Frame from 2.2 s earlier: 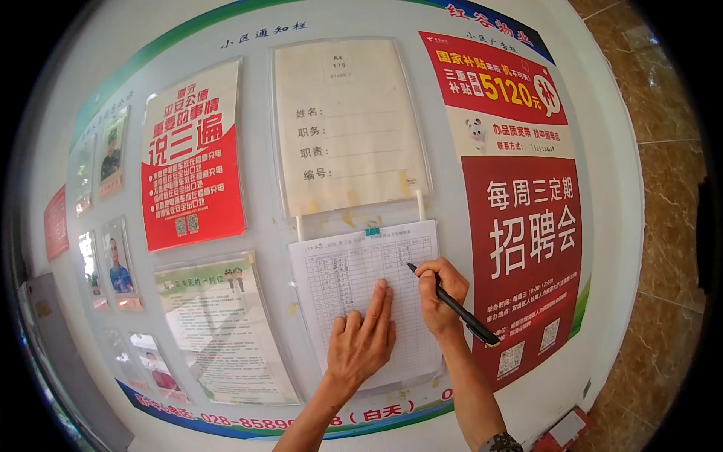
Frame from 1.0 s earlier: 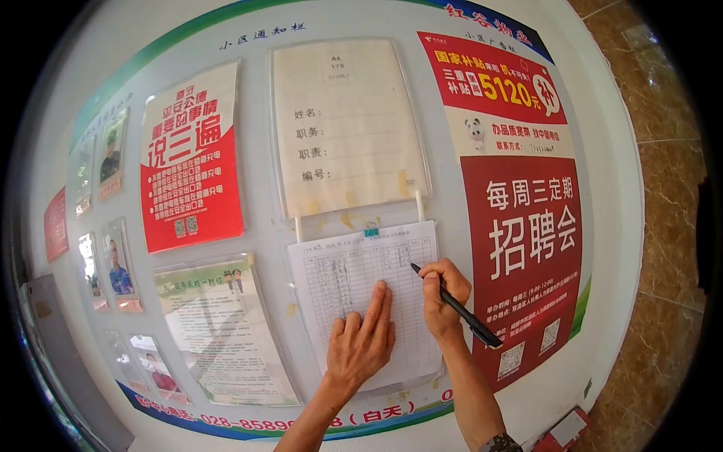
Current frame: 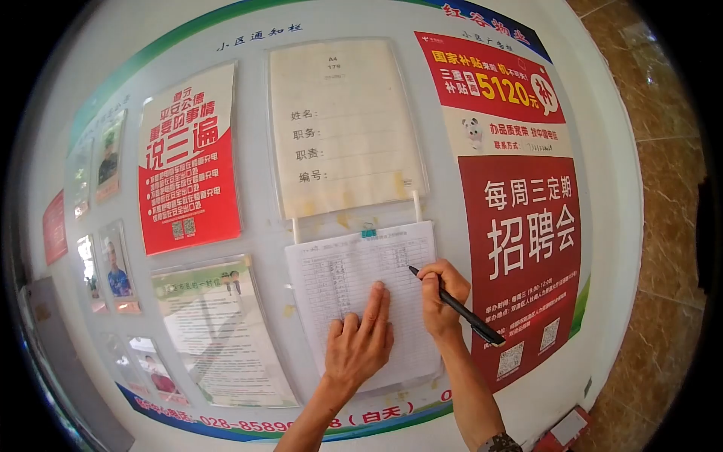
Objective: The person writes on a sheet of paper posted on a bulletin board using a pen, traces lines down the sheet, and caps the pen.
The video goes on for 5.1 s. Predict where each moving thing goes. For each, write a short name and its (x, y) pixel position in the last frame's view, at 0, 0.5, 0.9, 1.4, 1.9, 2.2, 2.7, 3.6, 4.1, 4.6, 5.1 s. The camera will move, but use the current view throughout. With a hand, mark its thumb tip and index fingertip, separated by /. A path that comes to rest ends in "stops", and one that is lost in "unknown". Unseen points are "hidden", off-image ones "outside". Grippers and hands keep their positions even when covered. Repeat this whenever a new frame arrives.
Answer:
black pen: (455, 305) (454, 305) (452, 309) (442, 312) (433, 314) (432, 313) (433, 313) (433, 313) (436, 313) stops
right hand: (426, 273)/(422, 277) (426, 273)/(423, 276) (424, 276)/(420, 280) (412, 280)/(410, 283) (402, 280)/(400, 284) (403, 280)/(401, 285) (403, 281)/(401, 285) (403, 280)/(401, 284) (406, 282)/(403, 285) stops

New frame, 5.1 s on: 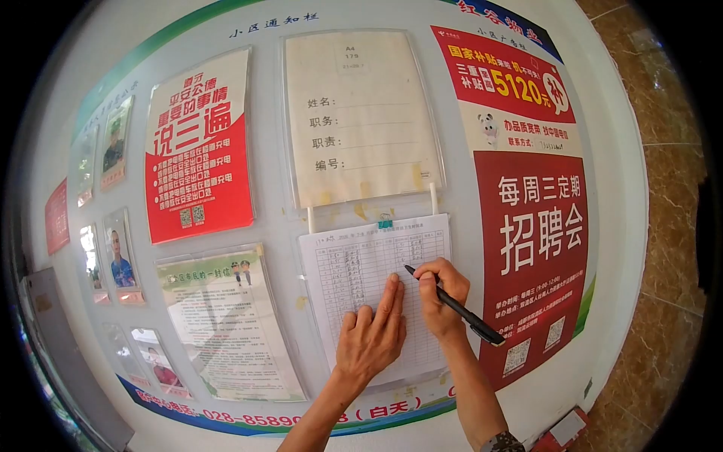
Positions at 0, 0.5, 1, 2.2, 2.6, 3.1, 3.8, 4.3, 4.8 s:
right hand: (425, 273)/(421, 277) (423, 272)/(421, 277) (426, 273)/(422, 276) (434, 270)/(430, 273) (434, 271)/(431, 274) (434, 271)/(430, 275) (435, 270)/(431, 275) stops

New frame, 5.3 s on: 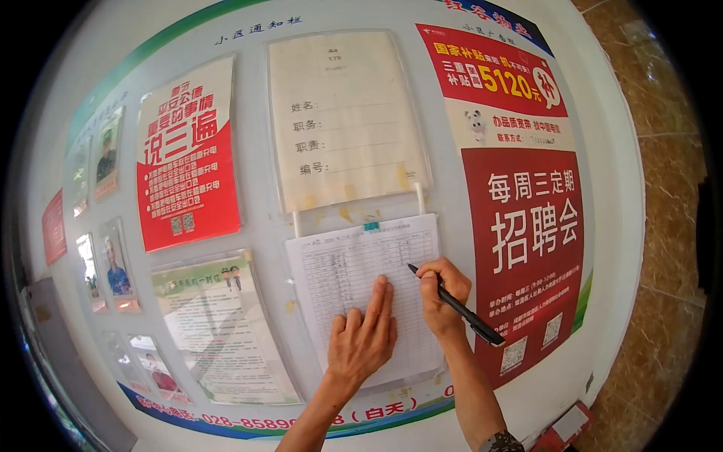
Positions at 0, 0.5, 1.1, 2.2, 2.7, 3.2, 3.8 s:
black pen: (455, 304) (457, 304) (458, 305) (460, 305) (460, 304) (467, 298) (507, 394)
left hand: (383, 320)/(384, 288) (383, 319)/(384, 288) (383, 320)/(384, 288) (383, 320)/(384, 288) (383, 319)/(385, 287) (386, 323)/(385, 290) (412, 434)/(411, 408)
right hand: (427, 271)/(422, 274) (429, 272)/(424, 275) (431, 272)/(426, 275) (430, 271)/(427, 275) (433, 271)/(428, 275) (442, 269)/(432, 275) (478, 372)/(468, 378)

